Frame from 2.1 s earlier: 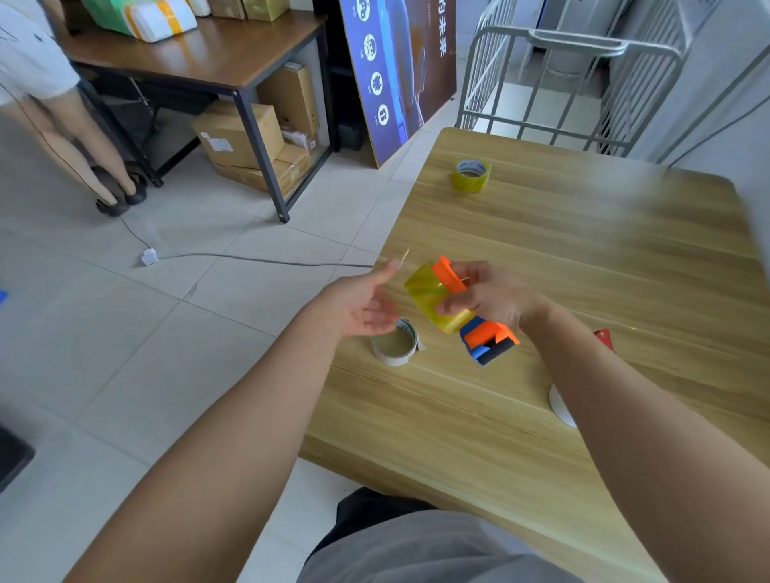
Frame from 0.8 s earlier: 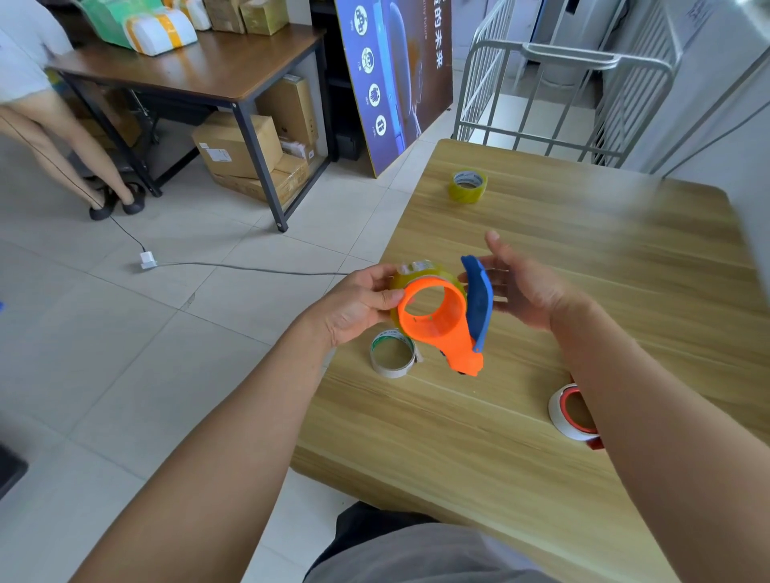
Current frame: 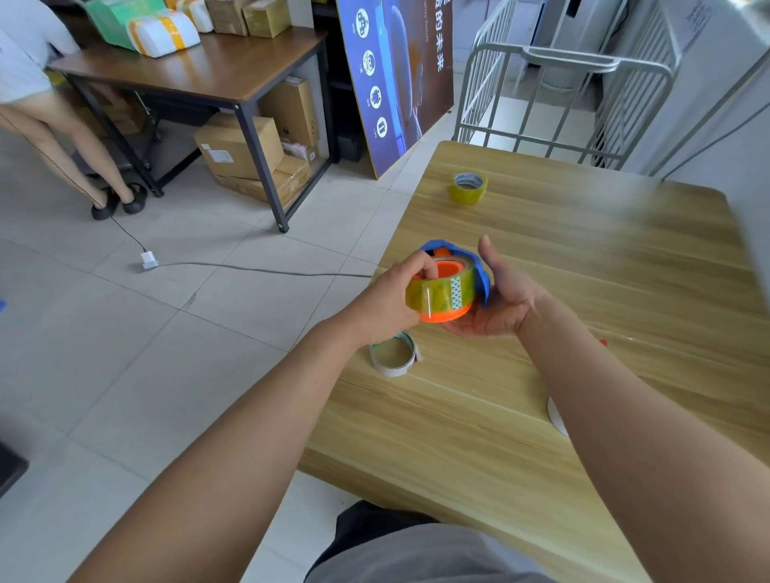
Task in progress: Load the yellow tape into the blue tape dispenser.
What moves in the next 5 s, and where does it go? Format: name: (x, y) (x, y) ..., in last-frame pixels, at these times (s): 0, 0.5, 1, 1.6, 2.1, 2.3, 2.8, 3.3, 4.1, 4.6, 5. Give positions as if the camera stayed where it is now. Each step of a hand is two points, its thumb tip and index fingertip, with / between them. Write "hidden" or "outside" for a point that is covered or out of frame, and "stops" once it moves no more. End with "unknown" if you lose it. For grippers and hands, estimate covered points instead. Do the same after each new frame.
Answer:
blue and orange tape dispenser: (463, 279) (468, 252) (467, 241) (465, 232) (472, 233) (476, 232) (461, 246) (449, 257) (457, 273) (468, 278) (500, 263)
yellow tape roll: (439, 288) (441, 273) (433, 256) (426, 250) (438, 257) (442, 258) (433, 273) (424, 285) (418, 287) (425, 296) (460, 281)
left hand: (428, 315)/(436, 279) (407, 289)/(402, 258) (420, 264)/(418, 268) (408, 258)/(413, 264) (414, 271)/(421, 267) (417, 274)/(426, 270) (403, 260)/(413, 253) (402, 256)/(401, 259) (411, 242)/(409, 252) (392, 253)/(391, 258) (402, 269)/(403, 258)
right hand: (473, 238)/(437, 283) (468, 244)/(457, 252) (459, 252)/(458, 253) (454, 259)/(443, 247) (472, 262)/(449, 253) (476, 271)/(458, 254) (460, 306)/(447, 268) (444, 318)/(441, 272) (431, 327)/(422, 290) (449, 328)/(425, 295) (512, 273)/(482, 267)

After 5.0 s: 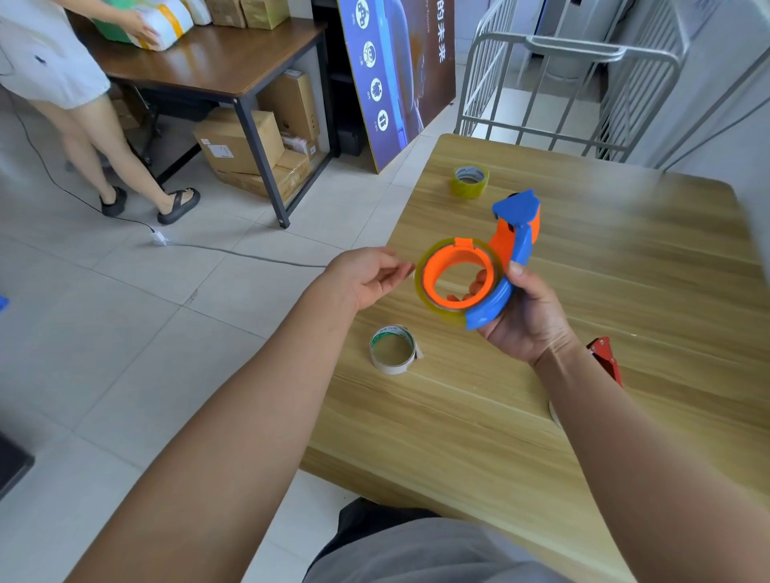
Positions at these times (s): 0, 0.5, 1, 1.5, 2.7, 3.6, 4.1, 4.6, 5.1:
blue and orange tape dispenser: (499, 261) (485, 274) (489, 271) (486, 278) (472, 245) (508, 226) (491, 225) (451, 244) (472, 218)
yellow tape roll: (458, 279) (449, 298) (451, 292) (457, 307) (450, 280) (411, 253) (409, 292) (416, 324) (428, 294)
left hand: (400, 266)/(401, 255) (429, 261)/(430, 274) (454, 290)/(430, 281) (455, 361)/(466, 259) (459, 311)/(443, 247) (413, 241)/(398, 239) (417, 250)/(428, 293) (443, 285)/(447, 307) (421, 232)/(409, 267)
right hand: (511, 272)/(481, 265) (465, 294)/(452, 278) (483, 258)/(452, 266) (512, 254)/(458, 263) (477, 278)/(461, 276) (510, 280)/(500, 265) (486, 282)/(472, 262) (435, 319)/(417, 274) (440, 289)/(437, 248)

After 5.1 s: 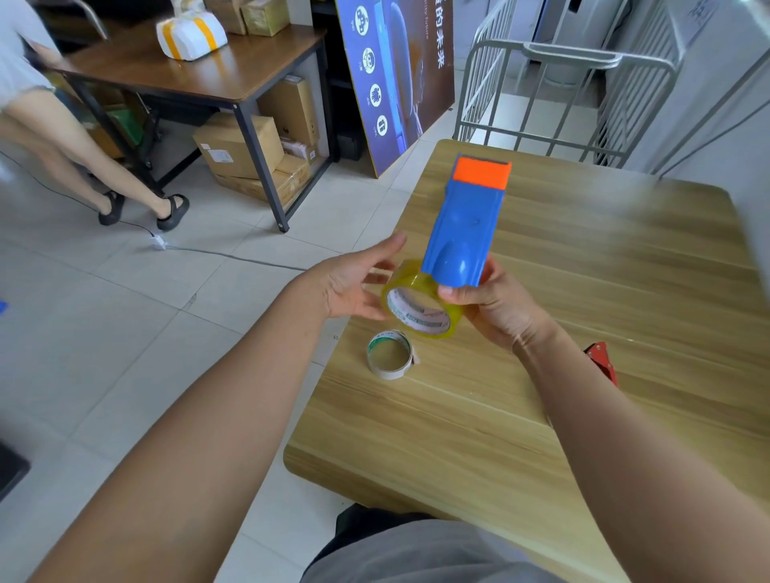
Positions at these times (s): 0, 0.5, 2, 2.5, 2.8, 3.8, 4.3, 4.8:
blue and orange tape dispenser: (466, 225) (472, 247) (462, 261) (443, 269) (439, 285) (449, 284) (450, 289) (452, 293)
yellow tape roll: (422, 301) (409, 263) (417, 253) (403, 255) (435, 246) hidden hidden hidden
left hand: (415, 239)/(405, 274) (412, 260)/(414, 259) (444, 246)/(440, 237) (450, 275)/(456, 263) (431, 241)/(433, 236) (405, 207)/(408, 212) (401, 204)/(407, 210) (379, 206)/(385, 210)
right hand: (434, 295)/(431, 255) (457, 307)/(448, 266) (444, 292)/(424, 250) (442, 309)/(412, 268) (447, 325)/(419, 281) (445, 301)/(439, 301) (442, 293)/(444, 303) (444, 292)/(454, 313)

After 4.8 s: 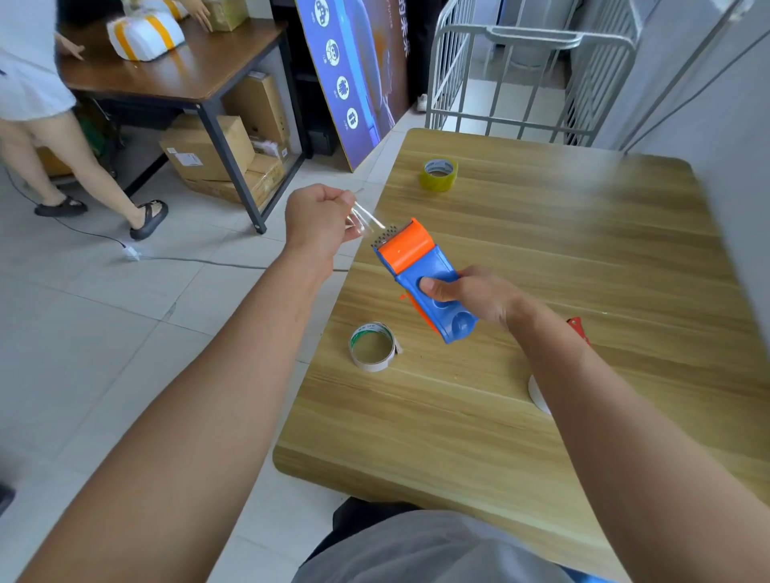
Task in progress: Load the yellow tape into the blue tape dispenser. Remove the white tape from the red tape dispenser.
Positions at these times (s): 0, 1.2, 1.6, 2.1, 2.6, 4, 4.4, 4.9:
blue and orange tape dispenser: (425, 280) (426, 302) (446, 348) (467, 360) (464, 364) (473, 378) stops
yellow tape roll: hidden hidden hidden (511, 390) (514, 387) (495, 395) stops
red tape dispenser: (576, 331) (576, 331) (576, 331) (576, 331) (576, 331) (576, 363) (579, 366) (633, 325)
white tape roll: (539, 396) (539, 396) (539, 396) (539, 396) (539, 396) (539, 396) (539, 396) (617, 340)
left hand: (344, 197)/(351, 201) (393, 296)/(412, 263) (413, 351)/(430, 322) (435, 385)/(434, 356) (428, 396)/(425, 373) (546, 284)/(561, 287) (559, 334)/(569, 339) (594, 350)/(604, 341)
right hand: (417, 279)/(429, 299) (417, 306)/(428, 318) (438, 357)/(454, 369) (453, 385)/(471, 383) (448, 385)/(475, 377) (573, 357)/(610, 335) (584, 390)/(588, 386) (599, 350)/(591, 338)

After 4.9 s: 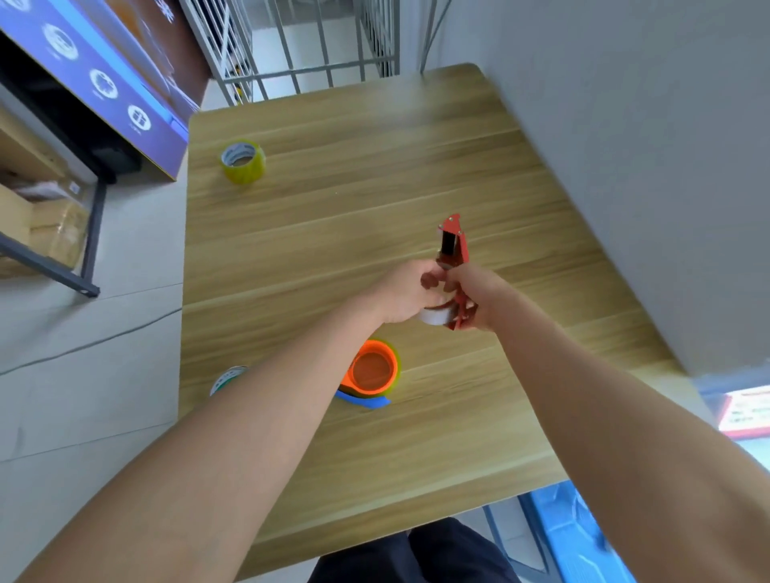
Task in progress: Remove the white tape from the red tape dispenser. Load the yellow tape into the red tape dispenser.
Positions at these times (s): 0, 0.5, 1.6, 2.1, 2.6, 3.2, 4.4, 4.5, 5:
yellow tape roll: (243, 163) (243, 163) (243, 163) (243, 163) (243, 163) (242, 158) (345, 159) (352, 161) (338, 211)
red tape dispenser: (455, 270) (408, 233) (391, 260) (376, 277) (342, 229) (319, 186) (402, 110) (407, 110) (365, 151)
white tape roll: (437, 303) (387, 255) (282, 290) (266, 331) (271, 336) stops
left hand: (440, 302)/(447, 286) (382, 284)/(387, 269) (279, 304)/(281, 312) (247, 348)/(268, 351) (251, 214)/(262, 210) (244, 174)/(239, 151) (350, 152)/(346, 152) (362, 152)/(358, 153) (344, 178)/(355, 176)
right hand: (448, 296)/(438, 286) (390, 255)/(393, 255) (374, 264)/(388, 275) (364, 285)/(386, 291) (338, 238)/(356, 247) (321, 198)/(334, 204) (377, 162)/(403, 133) (380, 167)/(407, 131) (351, 212)/(372, 162)

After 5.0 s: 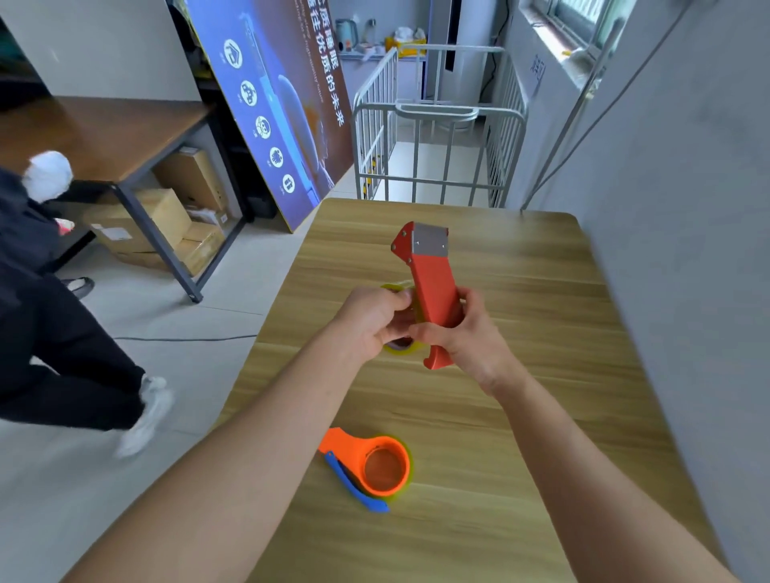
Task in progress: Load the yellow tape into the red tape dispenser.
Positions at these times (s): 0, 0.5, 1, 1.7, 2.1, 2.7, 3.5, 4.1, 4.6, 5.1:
yellow tape roll: (401, 319) (346, 316) (298, 328) (295, 319) (300, 319) hidden hidden hidden hidden hidden
red tape dispenser: (431, 291) (374, 288) (330, 313) (314, 352) (325, 358) (352, 361) (360, 375) (401, 360) (461, 393) (498, 445)
left hand: (412, 297)/(421, 299) (369, 299)/(330, 301) (323, 305)/(315, 303) (305, 295)/(301, 296) (304, 300)/(296, 299) (296, 282)/(286, 284) (326, 321)/(332, 323) (341, 317)/(361, 298) (386, 363)/(411, 358) (386, 418)/(411, 415)
right hand: (407, 328)/(440, 292) (349, 316)/(381, 294) (305, 339)/(310, 312) (318, 392)/(301, 355) (333, 397)/(322, 368) (342, 392)/(344, 371) (331, 380)/(354, 376) (381, 374)/(402, 357) (442, 409)/(468, 394) (489, 470)/(506, 452)

